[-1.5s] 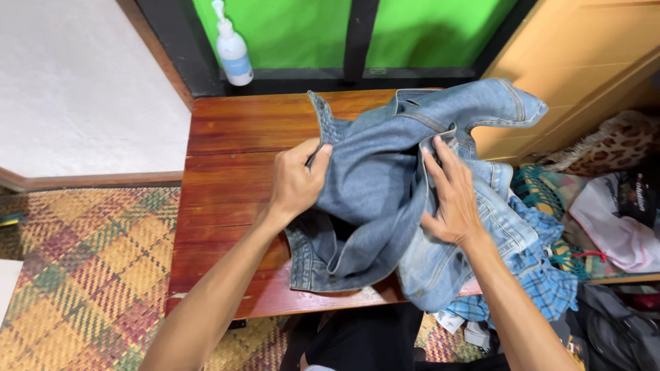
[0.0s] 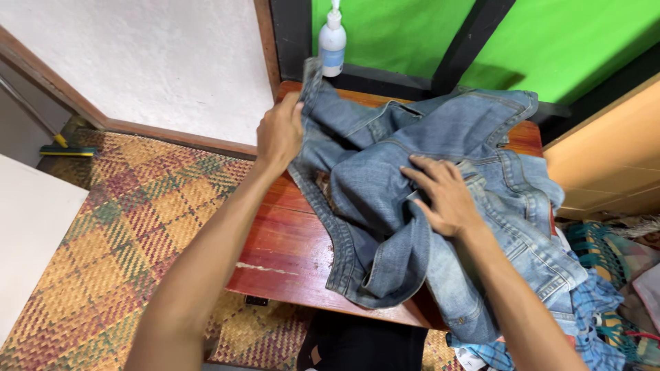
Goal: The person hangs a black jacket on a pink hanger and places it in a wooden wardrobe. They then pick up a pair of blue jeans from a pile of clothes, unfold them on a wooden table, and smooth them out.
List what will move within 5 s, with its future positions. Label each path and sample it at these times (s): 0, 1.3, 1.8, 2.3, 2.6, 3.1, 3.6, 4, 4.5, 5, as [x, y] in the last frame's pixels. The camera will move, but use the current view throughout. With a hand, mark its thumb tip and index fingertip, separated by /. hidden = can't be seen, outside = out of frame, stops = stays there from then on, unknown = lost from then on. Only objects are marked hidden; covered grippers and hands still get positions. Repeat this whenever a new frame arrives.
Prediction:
blue denim vest: [423, 201] [416, 208] [423, 234] [415, 216] [419, 204] [419, 190] [414, 178] [417, 196] [410, 204] [404, 197]
left hand: [300, 102]/[299, 94] [466, 106]/[467, 100] [431, 200]/[452, 187] [346, 164]/[331, 164] [309, 184]/[293, 186] [295, 142]/[293, 146] [308, 238]/[309, 201] [292, 195]/[293, 200] [303, 188]/[292, 169] [405, 193]/[390, 182]
right hand: [411, 204]/[406, 166] [429, 209]/[439, 174] [425, 214]/[432, 200] [441, 241]/[419, 203] [423, 227]/[408, 201] [438, 179]/[437, 176] [466, 136]/[474, 135] [485, 158]/[490, 154] [507, 179]/[511, 164] [499, 221]/[517, 219]

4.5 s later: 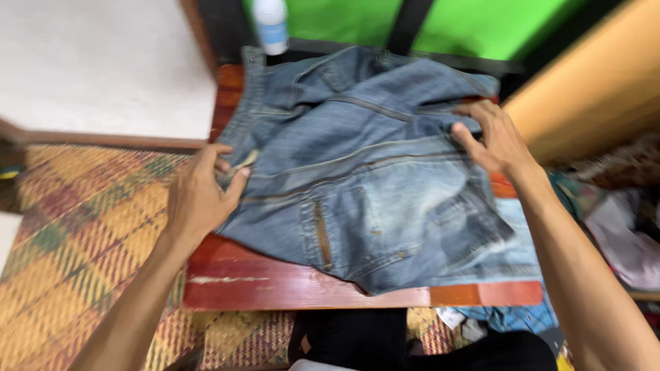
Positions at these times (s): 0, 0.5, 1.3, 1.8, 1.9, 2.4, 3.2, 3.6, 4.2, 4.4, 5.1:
blue denim vest: [361, 170] [358, 162] [371, 167] [357, 171] [355, 166] [353, 169] [368, 174] [360, 179] [370, 184] [374, 181] [382, 188]
left hand: [244, 172]/[228, 153] [356, 159]/[339, 149] [359, 149]/[348, 137] [314, 59]/[303, 38] [325, 58]/[315, 35] [333, 74]/[318, 52] [333, 91]/[331, 71] [324, 170]/[343, 159] [304, 116]/[308, 113] [310, 120]/[311, 126] [360, 121]/[346, 97]
right hand: [454, 128]/[457, 112] [454, 171]/[471, 167] [498, 184]/[519, 180] [358, 136]/[369, 99] [343, 144]/[355, 104] [340, 157]/[349, 110] [346, 154]/[356, 120] [385, 114]/[377, 93] [414, 124]/[406, 87] [446, 107]/[450, 100] [478, 93]/[507, 74]

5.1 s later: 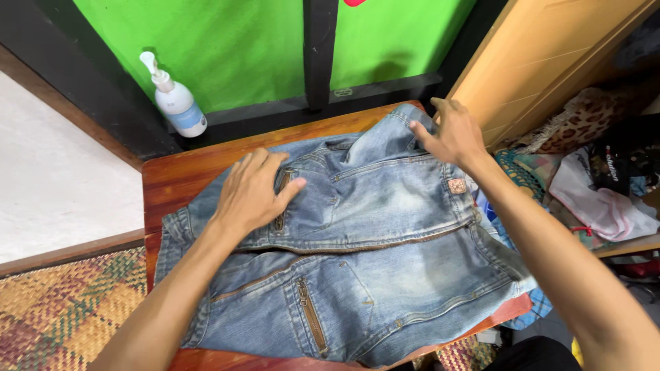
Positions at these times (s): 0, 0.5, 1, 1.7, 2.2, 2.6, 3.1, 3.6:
blue denim vest: [345, 242] [344, 235] [333, 223] [335, 224] [319, 232] [327, 225] [321, 213] [321, 213]
left hand: [303, 186]/[283, 163] [290, 145]/[268, 145] [252, 129]/[231, 135] [256, 177]/[242, 181] [205, 272]/[182, 277] [199, 281]/[176, 285] [244, 150]/[222, 130] outside
right hand: [413, 123]/[435, 98] [473, 92]/[468, 104] [434, 118]/[430, 115] [410, 161]/[420, 169] [388, 198]/[392, 190] [370, 186]/[375, 173] [359, 97]/[359, 62] outside

